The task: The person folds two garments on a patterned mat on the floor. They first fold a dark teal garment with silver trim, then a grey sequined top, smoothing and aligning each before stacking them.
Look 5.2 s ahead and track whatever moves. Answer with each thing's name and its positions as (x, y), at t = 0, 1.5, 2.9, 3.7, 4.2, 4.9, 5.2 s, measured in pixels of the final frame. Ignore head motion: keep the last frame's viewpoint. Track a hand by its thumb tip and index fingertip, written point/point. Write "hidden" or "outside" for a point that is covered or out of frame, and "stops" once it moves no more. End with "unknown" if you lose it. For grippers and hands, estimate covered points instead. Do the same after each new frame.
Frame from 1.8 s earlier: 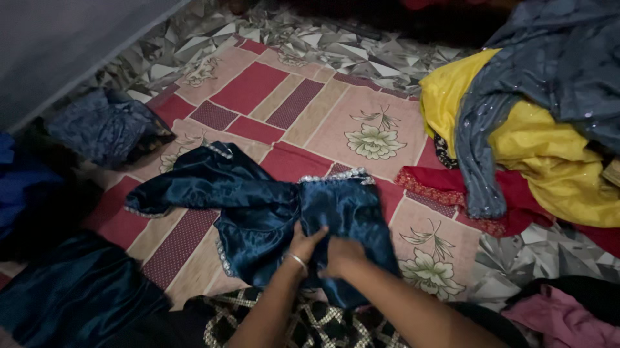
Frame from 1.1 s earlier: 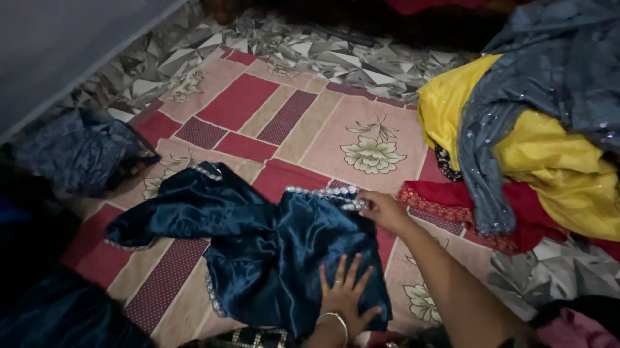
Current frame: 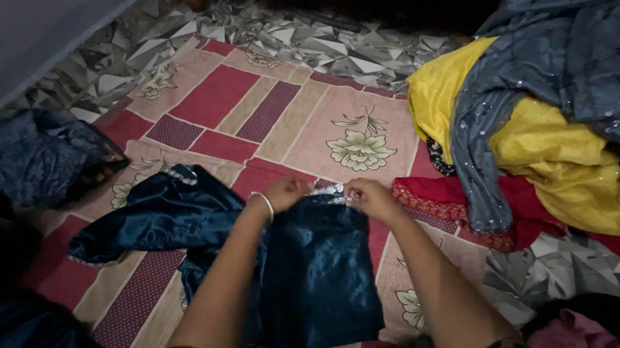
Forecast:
dark teal satin garment with silver trim: (276, 256) (273, 259) (286, 224) (244, 215) (279, 214) (299, 239) (298, 257)
left hand: (307, 192)/(298, 190) (362, 325)/(336, 277) (239, 265)/(232, 237) (190, 129)/(167, 108) (247, 229)/(247, 198) (233, 239)/(232, 236) (246, 277)/(240, 266)
right hand: (347, 206)/(346, 195) (341, 231)/(362, 205) (175, 170)/(178, 167) (189, 115)/(186, 109) (266, 79)/(259, 65) (262, 278)/(245, 250) (260, 309)/(245, 283)

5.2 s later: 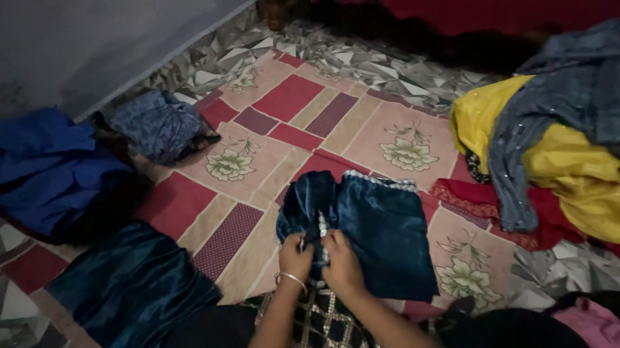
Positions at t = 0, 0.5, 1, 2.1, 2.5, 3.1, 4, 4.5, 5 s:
dark teal satin garment with silver trim: (360, 232) (363, 237) (366, 238) (353, 238) (331, 225) (313, 233) (313, 231) stops
left hand: (311, 246)/(305, 238) (289, 245)/(286, 241) (292, 227)/(302, 229) (348, 246)/(338, 229) (280, 219)/(306, 222) (282, 241)/(269, 235) (278, 235)/(271, 235) stops
right hand: (331, 265)/(321, 242) (329, 285)/(317, 264) (329, 224)/(343, 215) (390, 228)/(403, 216) (299, 242)/(305, 217) (305, 194)/(308, 183) (285, 189)/(285, 179) (282, 176)/(288, 170) (295, 182)/(294, 174)

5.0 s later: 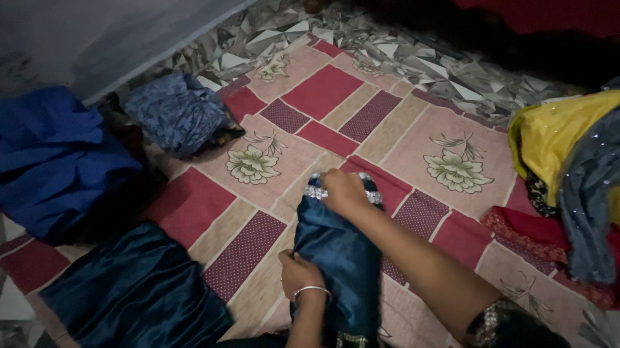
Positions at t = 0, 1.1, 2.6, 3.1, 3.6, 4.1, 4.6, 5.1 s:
left hand: (295, 254)/(292, 254) (296, 252)/(292, 252) (291, 253)/(285, 251) (371, 263)/(350, 227) (374, 285)/(333, 230) (376, 283)/(334, 230) (319, 244)/(289, 238) (331, 257)/(334, 257)
right hand: (325, 196)/(324, 186) (313, 197)/(313, 193) (366, 189)/(363, 183) (388, 203)/(386, 196) (327, 187)/(337, 188) (323, 170)/(326, 170) (365, 214)/(391, 204) (350, 269)/(354, 250)

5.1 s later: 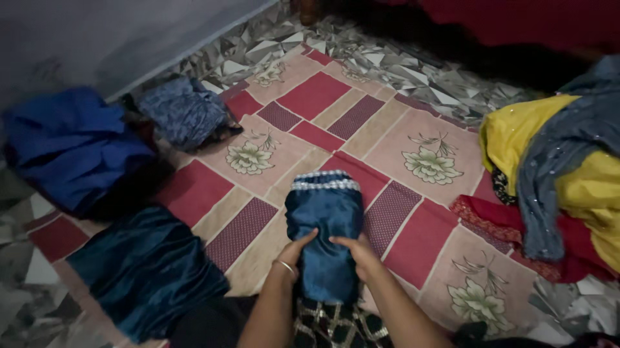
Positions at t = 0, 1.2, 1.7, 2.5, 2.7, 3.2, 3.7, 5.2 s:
dark teal satin garment with silver trim: (325, 234) (124, 264) (102, 282) hidden hidden hidden hidden (151, 284)
grey sequined trousers: (599, 77) (599, 77) (599, 77) (599, 77) (599, 77) (599, 77) outside (416, 264)
left hand: (316, 230)/(319, 235) (150, 284)/(116, 277) (186, 259)/(159, 236) (422, 226)/(411, 199) (491, 218)/(483, 189) outside outside (371, 326)/(358, 292)
right hand: (331, 238)/(337, 227) (173, 271)/(149, 250) (188, 261)/(195, 236) (429, 230)/(433, 212) (502, 220)/(506, 201) outside outside (484, 258)/(529, 263)

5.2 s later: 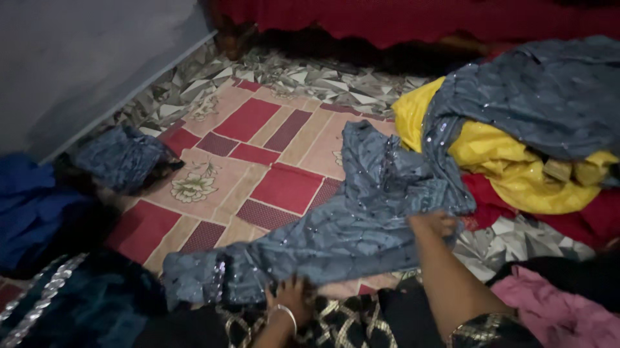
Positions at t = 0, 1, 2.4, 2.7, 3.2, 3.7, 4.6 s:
grey sequined trousers: (334, 232) (320, 234) (316, 225) (317, 229) (315, 230) (316, 228) (306, 224)
left hand: (315, 299)/(301, 273) (291, 242)/(289, 243) (299, 249)/(304, 232) (291, 244)/(288, 212) (283, 237)/(298, 208) (282, 245)/(286, 202) (282, 213)/(267, 189)
right hand: (409, 217)/(444, 211) (331, 233)/(332, 222) (322, 223)/(318, 207) (318, 221)/(319, 201) (327, 205)/(333, 191) (332, 199)/(341, 187) (296, 240)/(299, 217)

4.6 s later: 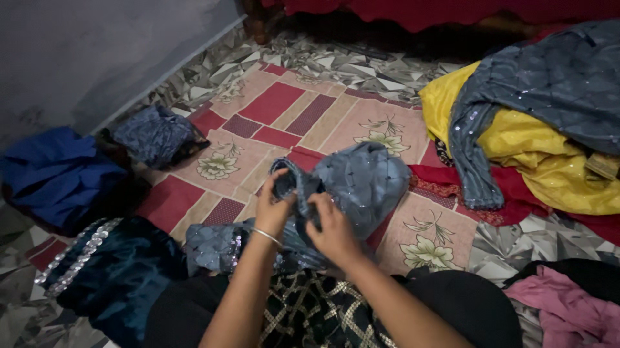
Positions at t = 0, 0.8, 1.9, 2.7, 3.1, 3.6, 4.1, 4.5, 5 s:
grey sequined trousers: (320, 208) (315, 210) (298, 197) (291, 186) (286, 172) (290, 195) (299, 196) (302, 185) (379, 57)
left hand: (296, 195)/(284, 171) (287, 207)/(290, 199) (267, 83)/(262, 67) (245, 7)/outside outside outside (232, 38)/(232, 33) (160, 48)/(158, 42) (116, 56)/(104, 45)
right hand: (308, 221)/(312, 198) (315, 208)/(324, 197) (349, 208)/(352, 181) (357, 202)/(361, 185) (347, 216)/(339, 198) (311, 251)/(310, 245) (289, 248)/(316, 240) (350, 210)/(356, 205) (516, 3)/outside

